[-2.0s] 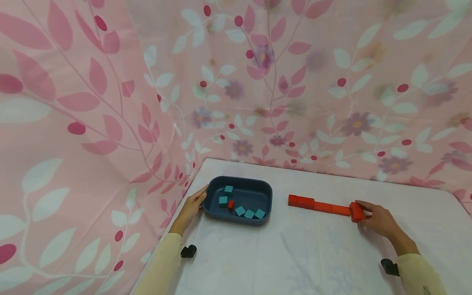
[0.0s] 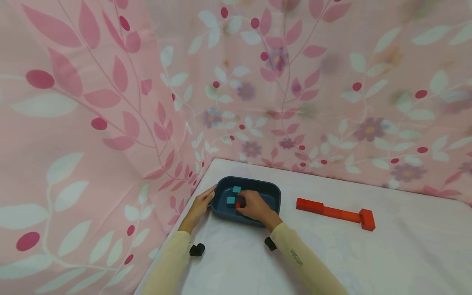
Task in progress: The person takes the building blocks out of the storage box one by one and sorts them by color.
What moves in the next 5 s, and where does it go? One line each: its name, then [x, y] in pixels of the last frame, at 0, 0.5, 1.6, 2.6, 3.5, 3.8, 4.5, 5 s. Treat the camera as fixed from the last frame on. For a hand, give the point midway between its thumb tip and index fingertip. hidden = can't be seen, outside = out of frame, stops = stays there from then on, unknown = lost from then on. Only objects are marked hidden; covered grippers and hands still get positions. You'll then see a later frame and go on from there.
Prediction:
small red block: [239, 205] [239, 204] [267, 194] [346, 201] [381, 218] [378, 221] stops
right hand: [235, 204] [234, 207] [263, 194] [343, 201] [379, 219] [376, 222] [375, 224] [372, 216]

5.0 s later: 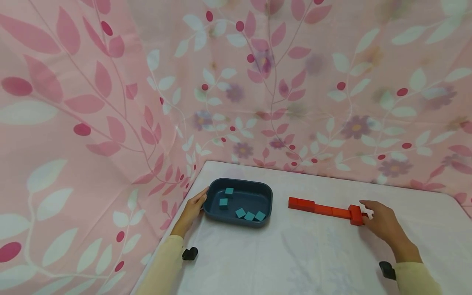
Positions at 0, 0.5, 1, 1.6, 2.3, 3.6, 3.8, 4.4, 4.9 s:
teal cube: [240, 213] [240, 213] [240, 213] [240, 213] [240, 214] [277, 206] [284, 211] [292, 223] [292, 232]
right hand: [360, 212] [310, 196] [255, 207] [238, 210] [236, 215] [271, 208] [278, 212] [287, 224] [286, 233]

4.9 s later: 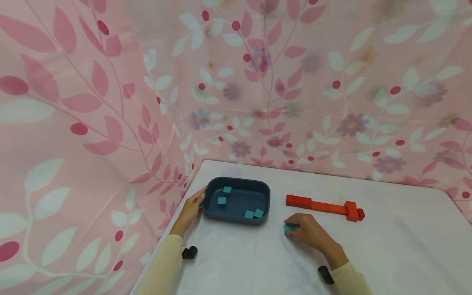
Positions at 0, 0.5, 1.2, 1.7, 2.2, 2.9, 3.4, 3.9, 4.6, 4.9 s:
teal cube: [249, 215] [249, 215] [249, 215] [249, 215] [248, 214] [249, 211] [259, 202] [283, 206] [304, 219] [302, 229]
right hand: [284, 230] [284, 230] [257, 210] [247, 214] [243, 217] [244, 213] [254, 205] [278, 207] [299, 222] [297, 229]

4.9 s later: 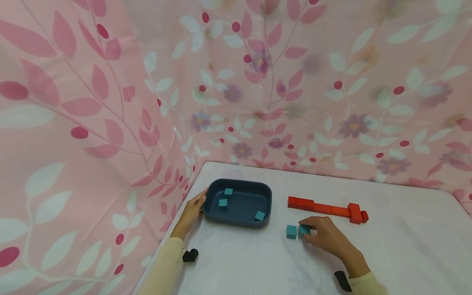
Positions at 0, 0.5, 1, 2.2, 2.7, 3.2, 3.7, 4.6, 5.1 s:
teal cube: [260, 216] [260, 216] [260, 216] [260, 216] [260, 216] [258, 216] [258, 214] [274, 205] [307, 214]
right hand: [299, 231] [297, 233] [295, 233] [259, 212] [252, 216] [256, 218] [254, 216] [272, 206] [304, 216]

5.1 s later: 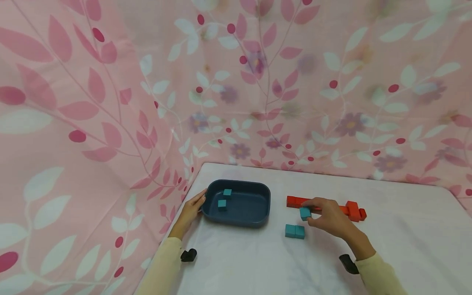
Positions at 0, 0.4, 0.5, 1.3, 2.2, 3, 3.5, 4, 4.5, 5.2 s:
teal cube: [305, 213] [311, 229] [310, 232] [310, 235] hidden [310, 235] stops
teal cube: [222, 203] [222, 203] [222, 203] [222, 203] [222, 203] [222, 203] [222, 203] [222, 203] [234, 195] [274, 200]
right hand: [302, 215] [308, 230] [308, 232] [306, 236] [255, 198] [217, 203] [217, 205] [218, 204] [232, 196] [271, 202]

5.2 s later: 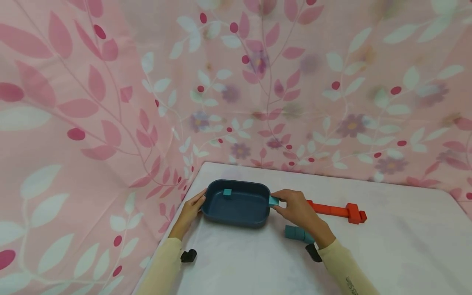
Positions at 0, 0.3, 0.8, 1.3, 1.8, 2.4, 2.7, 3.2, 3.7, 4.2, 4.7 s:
teal cube: [274, 201] [298, 207] [320, 222] [323, 236] [322, 238] stops
right hand: [271, 203] [295, 209] [317, 224] [320, 238] [318, 239] [316, 240] [314, 237] [282, 201] [243, 191] [225, 199] [229, 206]

